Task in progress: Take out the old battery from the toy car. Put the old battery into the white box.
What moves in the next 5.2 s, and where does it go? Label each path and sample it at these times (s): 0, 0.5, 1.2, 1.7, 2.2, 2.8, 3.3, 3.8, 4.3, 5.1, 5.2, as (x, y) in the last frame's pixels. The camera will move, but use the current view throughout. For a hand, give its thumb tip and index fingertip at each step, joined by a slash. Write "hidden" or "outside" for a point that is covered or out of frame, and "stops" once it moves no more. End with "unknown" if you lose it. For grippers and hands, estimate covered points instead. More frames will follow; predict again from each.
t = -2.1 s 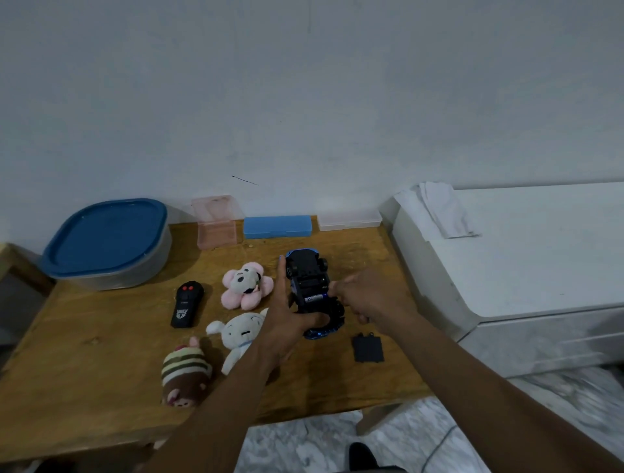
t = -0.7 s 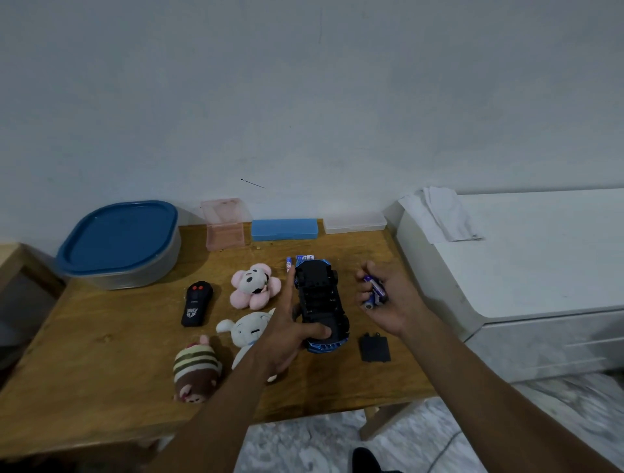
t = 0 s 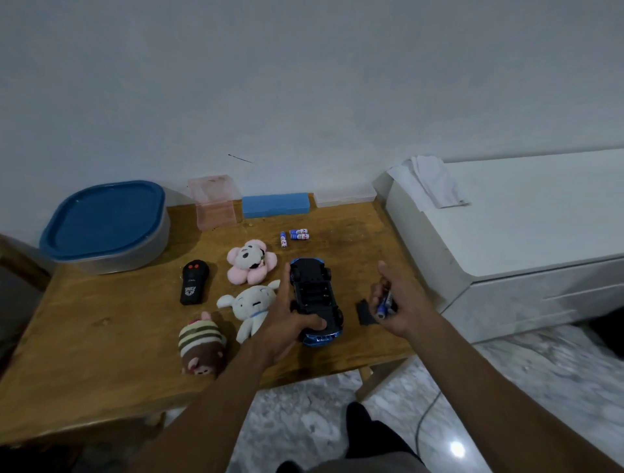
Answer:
blue and black toy car: (315, 300) (327, 294) (325, 298) (320, 300) (310, 301) stops
bunch of old dark blue batteries: (384, 303) (411, 290) (400, 284) (400, 292) (401, 283) (406, 226) (383, 192) (379, 193) (380, 199) (379, 198) (383, 194)
left hand: (321, 329)/(298, 262) (342, 316)/(310, 261) (345, 313)/(315, 267) (327, 316)/(309, 283) (327, 253)/(322, 228) (344, 210)/(338, 193) (335, 208)/(326, 180) (340, 199)/(338, 181) (345, 191)/(344, 184) (343, 177)/(339, 179) (342, 177)/(341, 176)
right hand: (376, 263)/(383, 281) (395, 256)/(406, 271) (384, 256)/(393, 267) (387, 264)/(393, 276) (387, 249)/(384, 265) (389, 199)/(394, 212) (371, 190)/(372, 190) (364, 191)/(370, 185) (365, 198)/(372, 194) (366, 196)/(371, 194) (371, 189)/(375, 192)

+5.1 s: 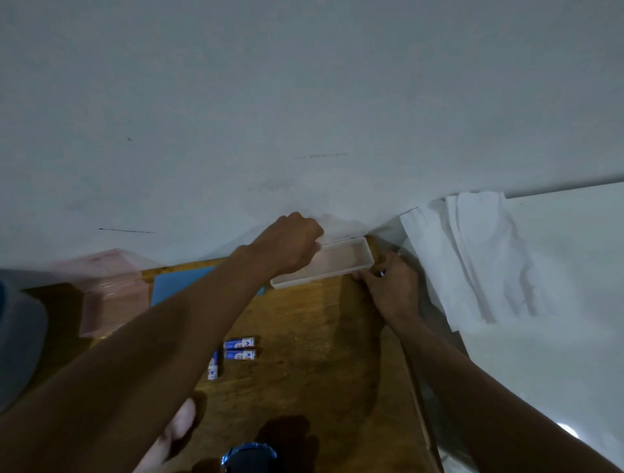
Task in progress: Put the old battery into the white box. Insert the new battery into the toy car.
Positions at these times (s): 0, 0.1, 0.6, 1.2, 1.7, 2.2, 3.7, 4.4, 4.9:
blue and black toy car: (250, 459) (250, 459) (250, 459) (250, 459) (250, 459) (250, 459) (276, 469) (227, 387) (205, 379)
bunch of old dark blue batteries: (381, 273) (387, 273) (333, 260) (330, 258) hidden hidden hidden hidden hidden
left hand: (317, 242)/(315, 237) (316, 240)/(317, 231) (315, 238)/(319, 227) (321, 258)/(321, 252) (308, 271)/(313, 254) (302, 284)/(304, 274) outside outside/(156, 413) (179, 466)/(122, 401)
right hand: (358, 268)/(368, 262) (366, 261)/(373, 264) (341, 250)/(336, 246) (371, 247)/(373, 252) (361, 251)/(370, 253) (362, 255)/(364, 259) outside (193, 461)/(204, 405) (244, 354)/(244, 340)

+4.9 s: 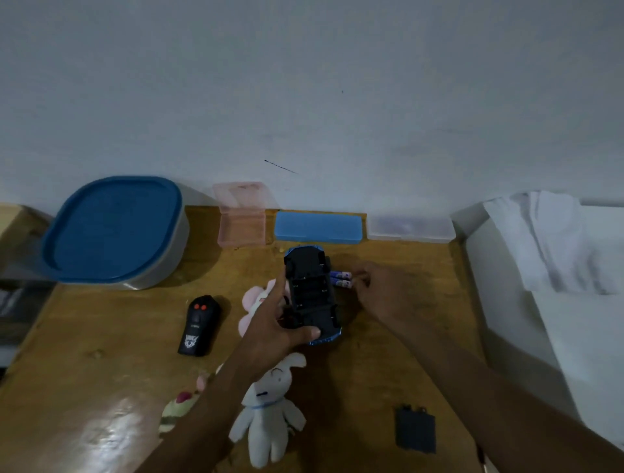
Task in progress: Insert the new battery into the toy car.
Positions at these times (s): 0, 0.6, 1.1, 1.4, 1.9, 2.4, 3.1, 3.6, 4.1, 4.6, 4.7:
blue and black toy car: (312, 294) (317, 283) (330, 286) (346, 303) (347, 297) (347, 287) (317, 298) (305, 287) (303, 265) stops
blue and white battery: (341, 275) (340, 269) (386, 271) (396, 301) (358, 283) (355, 271) (318, 282) (302, 274) (301, 253) stops
blue and white battery: (341, 283) (341, 283) hidden hidden hidden hidden hidden hidden (339, 283) (350, 268) (351, 264)
left hand: (319, 329)/(299, 268) (325, 315)/(295, 250) (329, 328)/(308, 251) (338, 352)/(326, 269) (353, 350)/(323, 260) (356, 339)/(331, 252) (308, 345)/(303, 278) (296, 327)/(286, 261) (300, 296)/(280, 238) stops
right hand: (356, 275)/(352, 268) (349, 269)/(348, 267) (398, 267)/(397, 259) (414, 302)/(410, 296) (378, 281)/(375, 284) (377, 267)/(376, 273) (330, 283)/(329, 286) (334, 278)/(327, 286) (342, 281)/(338, 276) (350, 266)/(347, 257) (353, 264)/(350, 253)

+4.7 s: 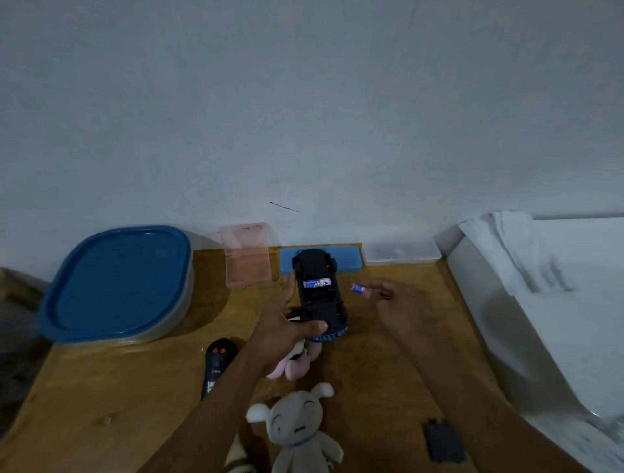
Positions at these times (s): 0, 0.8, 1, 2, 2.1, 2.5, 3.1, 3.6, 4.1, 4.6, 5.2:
blue and black toy car: (320, 295) (326, 328) (334, 328) (327, 318) (320, 320) (279, 322) (290, 289) (297, 285) (319, 301) (339, 305) (349, 299)
blue and white battery: (317, 283) (322, 314) (326, 313) (292, 310) (289, 310) (277, 308) (287, 279) (294, 275) (317, 288) (336, 290) (347, 288)
blue and white battery: (363, 290) (338, 320) (337, 317) (296, 317) (292, 317) (279, 317) (289, 287) (296, 283) (318, 299) (337, 301) (348, 298)
blue and white battery: hidden hidden hidden hidden hidden (319, 324) (327, 306) (335, 301) (366, 300) (349, 310) (345, 307)
left hand: (323, 328)/(298, 270) (333, 365)/(302, 294) (342, 366)/(312, 294) (330, 360)/(317, 292) (323, 361)/(308, 292) (283, 355)/(265, 295) (294, 320)/(269, 267) (302, 317)/(274, 263) (323, 338)/(293, 269) (348, 344)/(313, 268) (350, 341)/(325, 265)
right hand: (367, 289)/(362, 279) (356, 310)/(358, 300) (344, 308)/(341, 294) (333, 308)/(321, 303) (328, 312)/(313, 303) (326, 311)/(319, 304) (329, 305)/(329, 307) (329, 300)/(327, 301) (375, 290)/(388, 292) (360, 296)/(366, 301) (350, 303)/(373, 287)

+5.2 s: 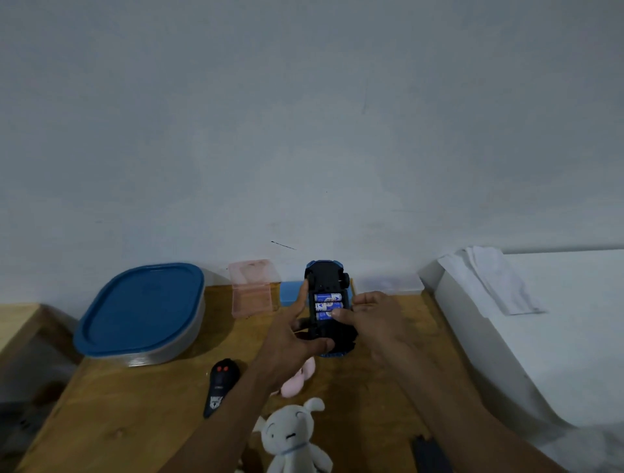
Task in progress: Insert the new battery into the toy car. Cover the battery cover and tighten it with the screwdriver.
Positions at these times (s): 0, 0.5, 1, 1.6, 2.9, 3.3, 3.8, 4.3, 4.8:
blue and black toy car: (330, 307) (345, 344) (376, 385) (392, 438) (396, 437) (399, 438) (397, 440) (395, 434) (391, 427)
blue and white battery: (328, 297) (345, 331) (377, 373) (389, 422) (393, 422) hidden hidden hidden hidden
blue and white battery: (329, 306) (341, 339) (371, 381) (392, 434) (395, 433) hidden hidden hidden hidden
blue and white battery: (328, 315) (341, 350) (373, 394) (395, 447) (399, 447) (402, 451) hidden hidden hidden
black battery cover: (428, 454) (428, 454) (428, 454) (428, 454) (419, 401) (392, 407) (391, 419) (390, 414) (386, 407)
left hand: (331, 343)/(310, 279) (343, 377)/(328, 307) (373, 422)/(357, 346) outside/(367, 395) outside/(373, 393) outside/(389, 397) outside/(369, 391) outside/(368, 386) outside/(363, 381)
right hand: (331, 312)/(352, 301) (337, 338)/(351, 339) (370, 381)/(382, 383) (444, 447)/(442, 425) (441, 433)/(437, 391) (413, 439)/(409, 391) (412, 444)/(414, 412) (419, 417)/(418, 409) (415, 411)/(413, 403)

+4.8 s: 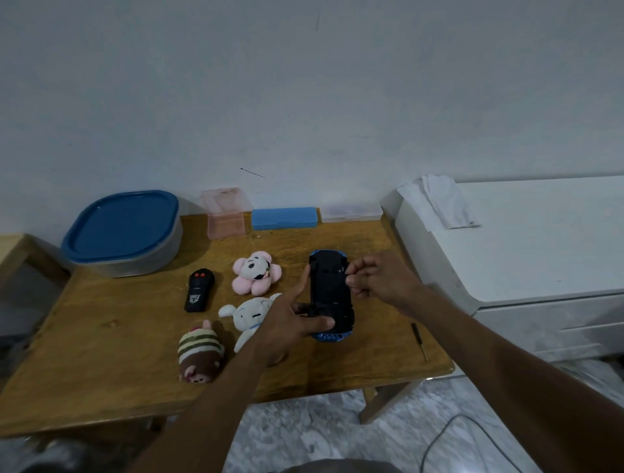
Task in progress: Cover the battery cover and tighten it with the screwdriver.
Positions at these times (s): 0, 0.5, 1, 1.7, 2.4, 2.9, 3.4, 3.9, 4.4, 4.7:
blue and black toy car: (331, 295) (329, 294) (332, 293) (360, 314) (365, 334) (372, 332) (373, 307) (369, 281) stops
black battery cover: (331, 287) (329, 288) (332, 287) (358, 309) (357, 331) (364, 329) (366, 304) (365, 276) stops
small black screwdriver: (418, 339) (418, 339) (418, 339) (418, 339) (418, 339) (415, 326) (403, 274) (387, 239) (379, 238) (379, 239)
left hand: (332, 325)/(312, 265) (331, 324)/(310, 265) (337, 324)/(312, 264) (349, 317)/(340, 281) (359, 342)/(345, 306) (366, 340)/(348, 305) (367, 314)/(351, 278) (362, 289)/(344, 251) (357, 284)/(341, 248) (355, 287)/(340, 249)
right hand: (349, 281)/(348, 277) (339, 281)/(344, 277) (338, 284)/(350, 270) (368, 309)/(382, 295) (433, 321)/(432, 321) (423, 326)/(426, 330) (405, 270)/(405, 257) (395, 232)/(402, 221) (386, 231)/(389, 219) (385, 232)/(389, 220)

